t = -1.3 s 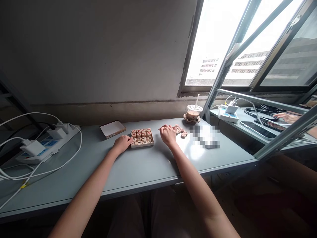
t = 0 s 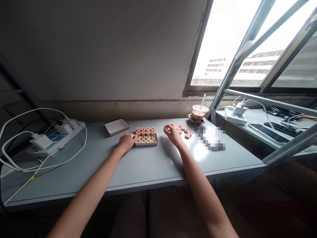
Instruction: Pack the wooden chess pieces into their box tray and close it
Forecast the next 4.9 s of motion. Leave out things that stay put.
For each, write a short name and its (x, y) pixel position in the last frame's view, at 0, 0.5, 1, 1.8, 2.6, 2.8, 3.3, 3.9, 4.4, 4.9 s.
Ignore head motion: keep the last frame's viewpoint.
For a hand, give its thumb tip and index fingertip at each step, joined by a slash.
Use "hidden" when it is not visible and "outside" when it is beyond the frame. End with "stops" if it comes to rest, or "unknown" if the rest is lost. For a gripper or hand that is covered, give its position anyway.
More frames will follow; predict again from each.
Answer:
round wooden chess piece: (167, 130) (145, 132) hidden hidden hidden hidden hidden hidden hidden hidden
round wooden chess piece: hidden (178, 128) (176, 131) (148, 133) hidden hidden hidden hidden hidden hidden
round wooden chess piece: (180, 132) (180, 132) (180, 132) (180, 132) (178, 130) (174, 131) (152, 131) (149, 133) hidden hidden
round wooden chess piece: (183, 129) (183, 129) (183, 129) (183, 129) (183, 129) (183, 129) (183, 129) (183, 129) (180, 129) (177, 130)
right hand: (165, 131)/(163, 130) (146, 138)/(141, 133) (174, 132)/(175, 128) (148, 135)/(148, 133) (173, 133)/(172, 130) (176, 134)/(173, 133) (151, 136)/(150, 131) (151, 136)/(151, 135) (175, 130)/(178, 125) (173, 131)/(171, 132)

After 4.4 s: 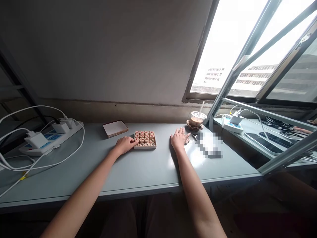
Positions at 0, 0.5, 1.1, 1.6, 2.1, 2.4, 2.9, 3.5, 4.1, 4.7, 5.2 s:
round wooden chess piece: (178, 135) (175, 135) (152, 138) (152, 138) hidden hidden hidden hidden hidden hidden hidden
round wooden chess piece: (179, 132) (179, 132) (179, 132) (179, 132) (175, 133) (174, 133) (153, 134) (142, 140) hidden hidden hidden
round wooden chess piece: (184, 137) (184, 137) (184, 137) (184, 137) (184, 137) (184, 137) (184, 137) (184, 137) (184, 137) (164, 138) (167, 138)
right hand: (173, 135)/(177, 130) (171, 137)/(169, 137) (152, 140)/(151, 139) (158, 139)/(154, 136) unknown

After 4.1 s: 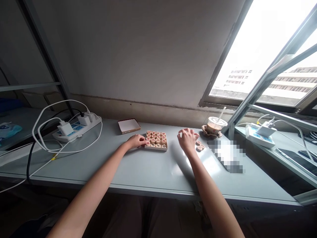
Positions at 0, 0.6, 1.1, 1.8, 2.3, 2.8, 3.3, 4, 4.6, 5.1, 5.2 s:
round wooden chess piece: (198, 143) (177, 141) (180, 141) (158, 141) (159, 142) hidden hidden hidden hidden hidden hidden
round wooden chess piece: (200, 149) (200, 149) (200, 149) (200, 149) (200, 149) (191, 143) (172, 138) (165, 141) (162, 143) (159, 144) (159, 144)
round wooden chess piece: (202, 146) (202, 146) (202, 146) (202, 146) (202, 146) hidden hidden hidden hidden (173, 144) (173, 143)
right hand: (180, 134)/(179, 134) (176, 143)/(172, 136) (178, 142)/(178, 141) (159, 144)/(157, 141) (161, 142)/(157, 141) (185, 142)/(184, 137) (171, 140)/(169, 136) (162, 144)/(161, 142) (161, 143)/(164, 146) (174, 144)/(177, 143) (173, 144)/(175, 143)

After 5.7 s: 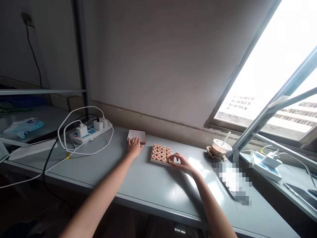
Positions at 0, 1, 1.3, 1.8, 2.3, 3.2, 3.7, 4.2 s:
cardboard chess box lid: (137, 137) (142, 140) (142, 140) (141, 140) (142, 136) (144, 135) (146, 135) (163, 147)
left hand: (142, 144)/(140, 139) (145, 146)/(143, 146) (145, 147)/(143, 146) (145, 147)/(143, 146) (146, 142)/(143, 141) (148, 139)/(144, 138) (148, 138)/(145, 137) (155, 136)/(155, 140)
right hand: (171, 164)/(169, 159) (170, 162)/(170, 160) (169, 162)/(169, 159) (168, 156)/(168, 160) (169, 156)/(167, 156) (166, 159)/(166, 163) (169, 156)/(168, 160) (174, 150)/(172, 143)

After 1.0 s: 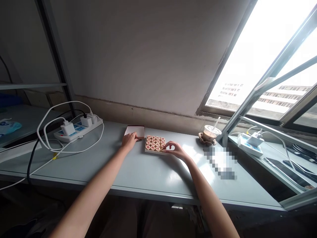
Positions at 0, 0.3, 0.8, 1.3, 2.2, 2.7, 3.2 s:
cardboard chess box lid: (135, 133) (135, 133) (134, 133) (134, 129) (136, 128) (138, 127) (155, 138)
left hand: (138, 139)/(136, 139) (139, 139)/(137, 139) (139, 139)/(137, 138) (139, 135)/(136, 134) (140, 131)/(137, 131) (140, 130)/(137, 130) (147, 128)/(147, 132)
right hand: (164, 151)/(164, 149) (163, 152)/(162, 148) (161, 145)/(161, 149) (162, 145)/(160, 146) (160, 149)/(160, 153) (162, 145)/(162, 150) (166, 139)/(165, 133)

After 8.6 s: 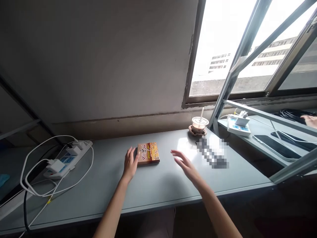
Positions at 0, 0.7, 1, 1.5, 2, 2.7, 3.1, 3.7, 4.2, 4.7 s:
cardboard chess box lid: (148, 153) (147, 151) (149, 147) (122, 135) (119, 145) stops
round wooden chess piece: hidden hidden hidden (154, 144) (154, 144) (154, 144) (155, 142) hidden hidden (162, 142)
left hand: (138, 153)/(137, 148) (140, 149)/(137, 144) (148, 149)/(140, 139) (127, 141)/(128, 134) (138, 139)/(140, 139) (134, 140)/(136, 140) (139, 142)/(141, 143) stops
right hand: (175, 157)/(172, 151) (154, 150)/(154, 141) (160, 151)/(160, 139) (165, 143)/(164, 137) (160, 143)/(157, 137) (154, 143)/(153, 142) (156, 140)/(156, 140) (157, 142)/(155, 141) (158, 145)/(158, 144) (168, 137)/(167, 138)

